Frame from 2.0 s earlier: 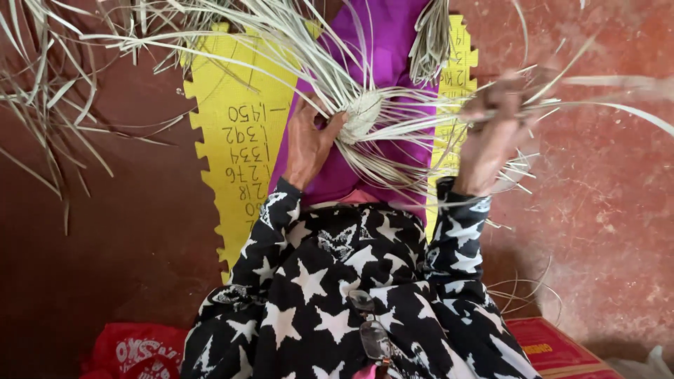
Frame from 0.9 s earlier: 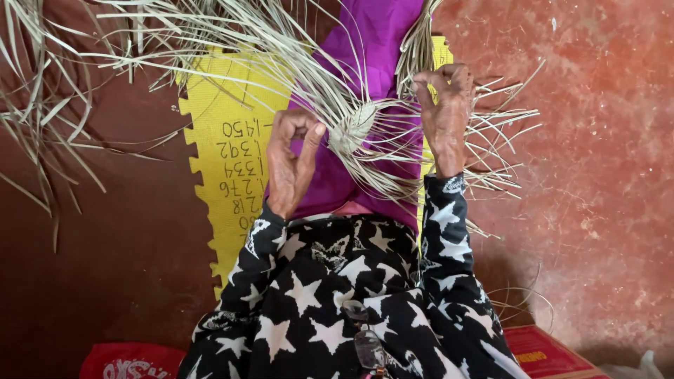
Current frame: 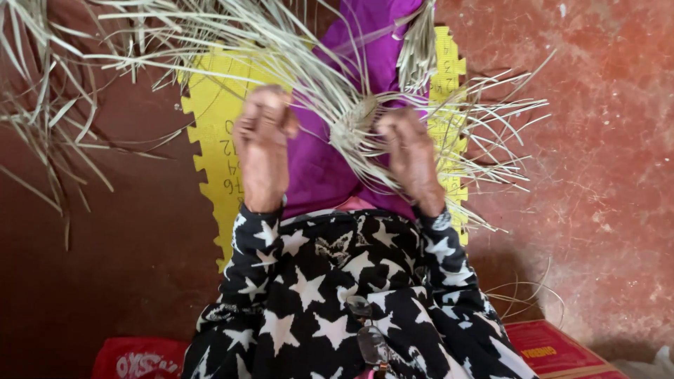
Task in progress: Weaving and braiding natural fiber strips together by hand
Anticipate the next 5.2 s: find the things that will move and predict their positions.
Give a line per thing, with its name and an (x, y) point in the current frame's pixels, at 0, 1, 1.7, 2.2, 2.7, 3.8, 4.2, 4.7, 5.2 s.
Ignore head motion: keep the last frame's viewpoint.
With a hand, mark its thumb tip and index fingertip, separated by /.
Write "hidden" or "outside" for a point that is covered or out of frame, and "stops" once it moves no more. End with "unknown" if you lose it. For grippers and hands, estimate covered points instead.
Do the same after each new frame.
woven straw piece with long loose strands: (355, 123) (355, 123) (355, 123) (347, 121) (342, 125) (333, 127) stops
single pale fiber strip: (353, 44) (341, 121) (334, 120) (294, 123) (299, 143) hidden hidden hidden hidden
left hand: (270, 97)/(284, 103) (346, 126)/(358, 123) (309, 93)/(324, 90) (243, 111)/(265, 131) (257, 130)/(240, 153) (324, 122)/(325, 124) (318, 121)/(319, 121) stops
right hand: (381, 125)/(377, 127) (371, 133)/(363, 129) (377, 147)/(368, 149) (366, 135)/(363, 136) (348, 109)/(348, 112) (338, 109)/(342, 108) (349, 109)/(343, 92) (331, 134)/(307, 117) (329, 125)/(320, 114)

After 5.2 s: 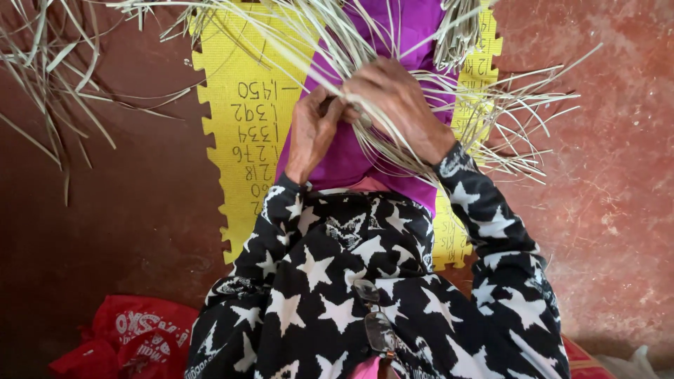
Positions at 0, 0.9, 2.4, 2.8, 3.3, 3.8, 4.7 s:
woven straw piece with long loose strands: (360, 103) (361, 105) (367, 105) (366, 114) (367, 109) (366, 109) (376, 102)
left hand: (347, 99)/(352, 96) (349, 96)/(356, 95) (363, 94)/(358, 106) (361, 103)/(359, 101) (357, 98)/(356, 102) (357, 102)/(359, 101) (362, 92)/(357, 103)
right hand: (356, 101)/(349, 89) (362, 113)/(362, 107) (385, 107)/(377, 103) (371, 56)/(351, 49) (364, 87)/(368, 86) (354, 79)/(358, 82) (374, 111)/(372, 109)

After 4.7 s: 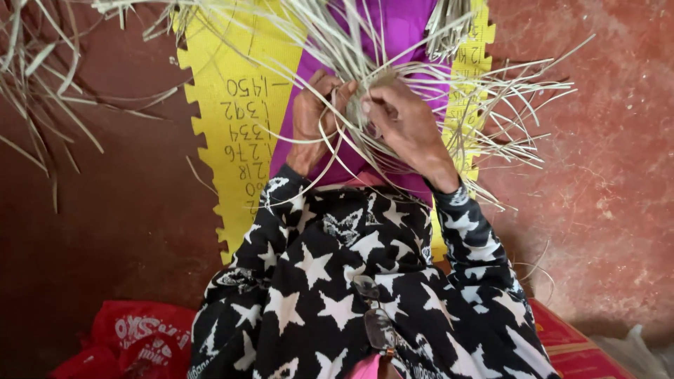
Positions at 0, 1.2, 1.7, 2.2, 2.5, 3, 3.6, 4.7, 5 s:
woven straw piece with long loose strands: (366, 97) (361, 108) (367, 102) (377, 89) (375, 90) (374, 92) (373, 95) (367, 91) (380, 89)
left hand: (352, 87)/(347, 98) (355, 98)/(345, 72) (356, 91)/(360, 75) (357, 81)/(345, 99) (339, 94)/(341, 77) (360, 86)/(359, 97) (369, 84)/(361, 92) outside (375, 96)/(337, 60)
right hand: (364, 107)/(362, 105) (341, 88)/(338, 84) (379, 68)/(375, 79) (360, 128)/(362, 121) (371, 144)/(354, 130) (462, 88)/(529, 62) (345, 147)/(328, 114) (374, 141)/(377, 151) (380, 144)/(382, 149)

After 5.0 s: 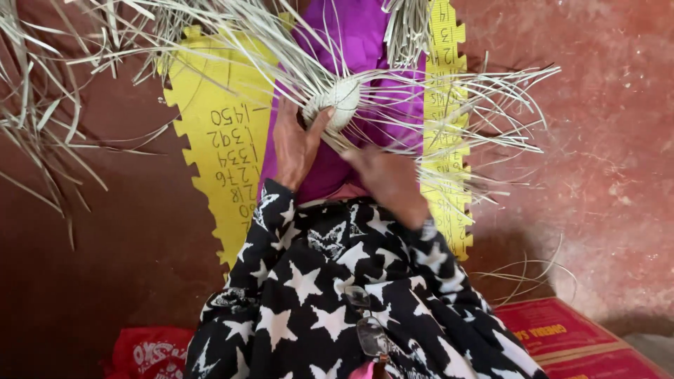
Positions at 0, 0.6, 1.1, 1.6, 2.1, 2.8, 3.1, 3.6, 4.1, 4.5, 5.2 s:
woven straw piece with long loose strands: (337, 103) (337, 104) (336, 105) (336, 105) (336, 105) (319, 111) (307, 115) (308, 115) (307, 108) stops
single pale fiber strip: hidden hidden (397, 24) (364, 61) (329, 117) (269, 113) hidden hidden hidden hidden hidden
left hand: (333, 111)/(296, 82) (338, 118)/(298, 82) (295, 118)/(283, 115) (326, 124)/(329, 115) (315, 93)/(333, 104) (203, 64)/(149, 46) (303, 122)/(297, 116) (298, 109)/(297, 107) (301, 106)/(304, 108) (300, 107)/(301, 111) (302, 111)/(304, 114)
right hand: (349, 155)/(356, 160) (390, 45)/(404, 36) (382, 39)/(396, 34) (357, 103)/(356, 106) (351, 165)/(338, 164) (345, 119)/(328, 116) (322, 103)/(317, 103) (318, 96)/(320, 96) (323, 82)/(325, 89) (324, 94)/(333, 71) (329, 99)/(324, 76)

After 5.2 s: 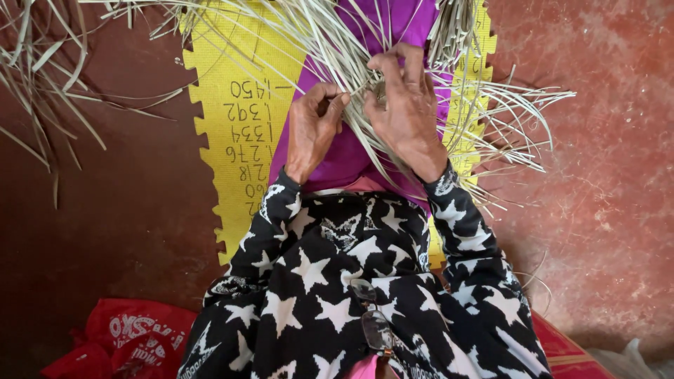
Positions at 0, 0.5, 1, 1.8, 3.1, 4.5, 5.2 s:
woven straw piece with long loose strands: (369, 93) (374, 93) (365, 97) (364, 99) (368, 106) stops
right hand: (371, 88)/(374, 64) (370, 114)/(389, 52) (359, 105)/(344, 89) (355, 103)/(353, 103) (361, 107)/(355, 101) (360, 90)/(357, 88) (359, 84)/(355, 86)

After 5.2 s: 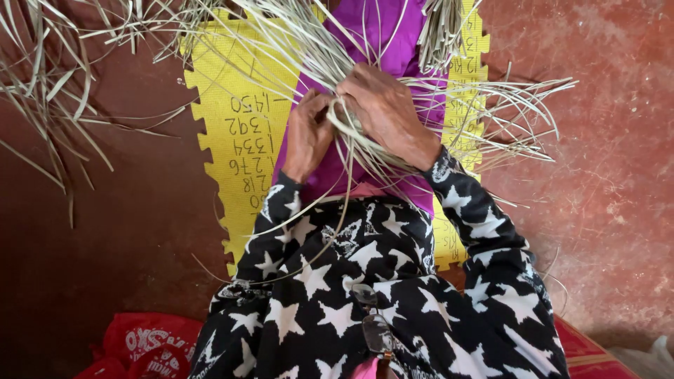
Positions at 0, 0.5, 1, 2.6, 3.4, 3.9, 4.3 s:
woven straw piece with long loose strands: (352, 114) (357, 114) (361, 115) (360, 99) (364, 105) stops
left hand: (337, 107)/(344, 109) (341, 106)/(345, 108) (353, 115)/(348, 101) outside/(202, 10) (350, 106)/(322, 110) (355, 102)/(349, 87) (304, 90)/(287, 80)
right hand: (348, 92)/(344, 93) (354, 98)/(348, 100) (367, 87)/(352, 78) (347, 130)/(342, 127) (493, 114)/(503, 102) (470, 0)/outside (419, 12)/(427, 4)

